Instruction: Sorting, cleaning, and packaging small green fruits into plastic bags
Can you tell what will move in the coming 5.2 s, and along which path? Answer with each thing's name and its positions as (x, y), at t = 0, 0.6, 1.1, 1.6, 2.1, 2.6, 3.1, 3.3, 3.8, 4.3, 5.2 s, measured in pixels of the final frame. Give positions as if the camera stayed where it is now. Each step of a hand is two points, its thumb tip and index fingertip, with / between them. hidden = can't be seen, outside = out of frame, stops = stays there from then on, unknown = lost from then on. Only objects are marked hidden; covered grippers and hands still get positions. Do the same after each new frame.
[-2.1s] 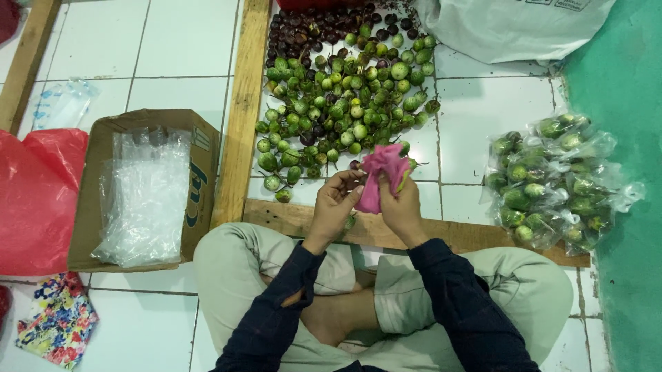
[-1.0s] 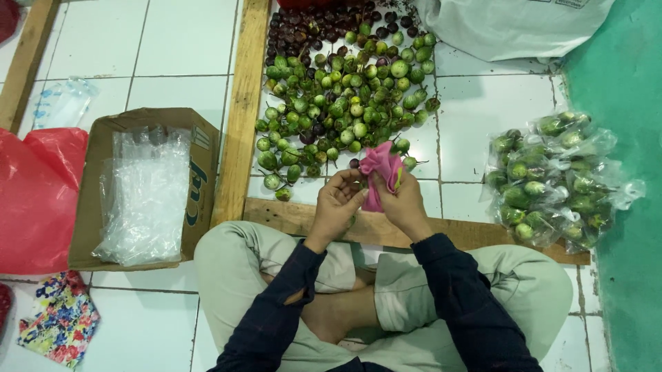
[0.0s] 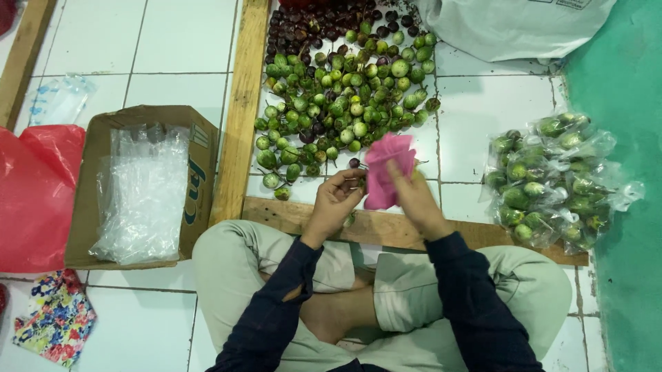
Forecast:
pink cloth: (388, 168) (360, 178) (372, 170) (380, 171) (378, 173) (382, 188) (385, 189) (411, 201) stops
small clear plastic bag: hidden hidden hidden hidden hidden hidden hidden hidden hidden (153, 202) (180, 184)
dark green round fruit: (359, 183) (346, 183) (337, 184) (346, 218) (349, 222) (352, 224) stops
left hand: (366, 190)/(365, 171) (349, 178)/(353, 179) (338, 185)/(334, 176) (337, 222)/(340, 208) (352, 238)/(358, 227) (357, 236)/(359, 223) (343, 225)/(341, 215) (303, 218)/(302, 209) (167, 222)/(157, 212) (165, 215)/(170, 217) (131, 197)/(131, 193)
right hand: (382, 159)/(374, 169) (357, 190)/(365, 178) (366, 177)/(375, 178) (376, 187)/(383, 182) (372, 193)/(379, 186) (382, 214)/(395, 201) (382, 202)/(389, 187) (337, 218)/(338, 205) (187, 228)/(185, 221) (170, 220)/(159, 199) (217, 155)/(218, 159)

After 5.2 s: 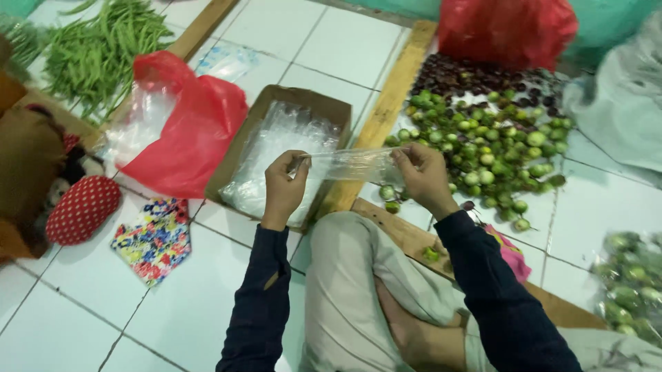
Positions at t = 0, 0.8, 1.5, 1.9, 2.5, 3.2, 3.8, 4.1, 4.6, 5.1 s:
small clear plastic bag: (352, 164) (437, 184) (497, 211) (509, 211) (480, 203) (473, 195) (492, 210) (473, 206) (473, 208) (484, 223)
pale green round fruit: (443, 246) (443, 246) (443, 246) (443, 246) (443, 246) (495, 216) (491, 214) hidden hidden hidden
dark green round fruit: (451, 263) (451, 263) (451, 263) (451, 263) (451, 263) (451, 263) (451, 263) (451, 263) (461, 251) hidden
left hand: (307, 161)/(310, 157) (461, 203)/(439, 171) (468, 202)/(467, 201) (504, 216)/(503, 207) (468, 193)/(469, 189) (459, 191)/(465, 182) (484, 200)/(485, 197) (459, 195)/(461, 191) (459, 194)/(460, 191) (477, 211)/(479, 210)
right hand: (395, 152)/(392, 156) (453, 178)/(452, 168) (522, 211)/(517, 212) (525, 222)/(539, 206) (453, 252)/(449, 231) (500, 222)/(490, 208) (509, 211)/(504, 211) (464, 254)/(465, 244) (476, 253)/(468, 250) (494, 220)/(501, 219)

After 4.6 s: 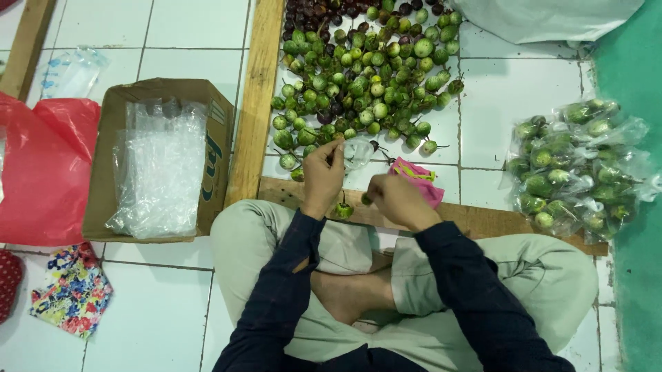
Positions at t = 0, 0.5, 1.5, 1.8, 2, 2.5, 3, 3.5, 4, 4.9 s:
small clear plastic bag: (357, 154) (370, 167) (357, 158) (358, 165) (359, 166) (368, 170) (369, 172) (366, 173) (374, 174) (369, 176)
yellow-green fruit with stem: (343, 210) (343, 210) (350, 184) (366, 159) (365, 159) (371, 160) hidden hidden hidden hidden
left hand: (336, 145)/(341, 140) (360, 156)/(366, 153) (340, 150)/(345, 149) (352, 155)/(357, 154) (352, 154)/(357, 154) (360, 162)/(370, 151) (359, 171)/(360, 155) (349, 165)/(358, 153) (363, 176)/(370, 161) (351, 164)/(358, 145)
right hand: (376, 197)/(370, 196) (376, 161)/(381, 158) (349, 202)/(343, 174) (365, 166)/(363, 147) (368, 165)/(366, 152) (366, 168)/(380, 159) (380, 166)/(380, 150) (377, 181)/(372, 169) (385, 171)/(383, 162) (384, 186)/(379, 175)

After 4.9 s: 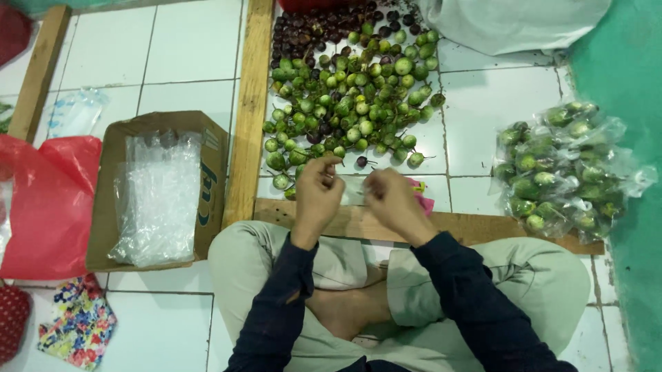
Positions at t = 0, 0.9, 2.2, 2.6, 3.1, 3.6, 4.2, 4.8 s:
small clear plastic bag: (354, 191) (359, 189) (372, 186) (348, 204) (361, 183) (356, 230) (364, 220) (412, 180)
left hand: (335, 181)/(340, 162) (341, 185)/(347, 169) (360, 190)/(364, 203) (349, 199)/(345, 201) (320, 169)/(328, 171) (333, 215)/(334, 218) (362, 219)/(364, 218) (409, 174)/(408, 170)
right hand: (369, 199)/(364, 189) (382, 176)/(376, 169) (387, 181)/(377, 145) (370, 191)/(362, 194) (340, 201)/(335, 192) (353, 215)/(351, 213) (370, 207)/(367, 210) (412, 187)/(412, 171)

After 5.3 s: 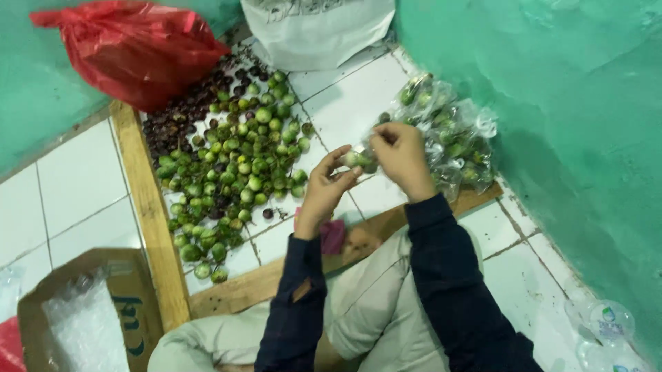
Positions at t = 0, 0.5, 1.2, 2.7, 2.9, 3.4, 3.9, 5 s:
pink cloth: (328, 234) (328, 234) (328, 234) (273, 227) (274, 226) (257, 241) (265, 206) (266, 240)
small clear plastic bag: (364, 157) (435, 113) (433, 115) hidden hidden hidden hidden hidden
left hand: (362, 169)/(349, 148) (432, 129)/(424, 110) (433, 130)/(433, 113) (260, 242)/(271, 239) (253, 240)/(252, 232) (234, 240)/(240, 233) (227, 242)/(251, 249) (248, 241)/(248, 233)
right hand: (375, 136)/(370, 134) (459, 105)/(463, 100) (454, 100)/(465, 83) (256, 210)/(254, 210) (269, 205)/(271, 206) (227, 239)/(254, 219) (254, 208)/(259, 200) (232, 247)/(253, 247)

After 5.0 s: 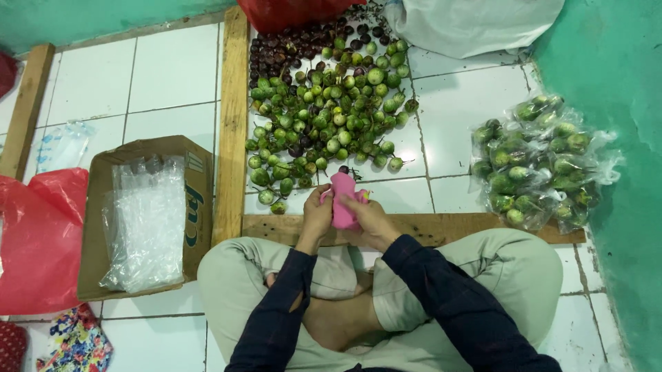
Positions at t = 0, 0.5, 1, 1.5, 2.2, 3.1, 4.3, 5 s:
pink cloth: (345, 199) (376, 170) (380, 164) (352, 177) (351, 183) (357, 185) (366, 185) (365, 188)
green round fruit: hidden hidden (325, 151) (341, 193) (341, 186) (344, 184) (348, 181) (346, 196)
left hand: (332, 193)/(332, 186) (332, 174)/(326, 162) (329, 155)/(320, 142) (344, 181)/(347, 175) (340, 178)/(345, 177) (336, 179)/(339, 176) (346, 184)/(344, 167) (348, 192)/(342, 168)
right hand: (332, 192)/(340, 200) (382, 165)/(383, 166) (385, 160)/(386, 158) (348, 182)/(352, 170) (352, 179)/(353, 178) (354, 171)/(356, 183) (366, 164)/(361, 179) (358, 175)/(356, 177)

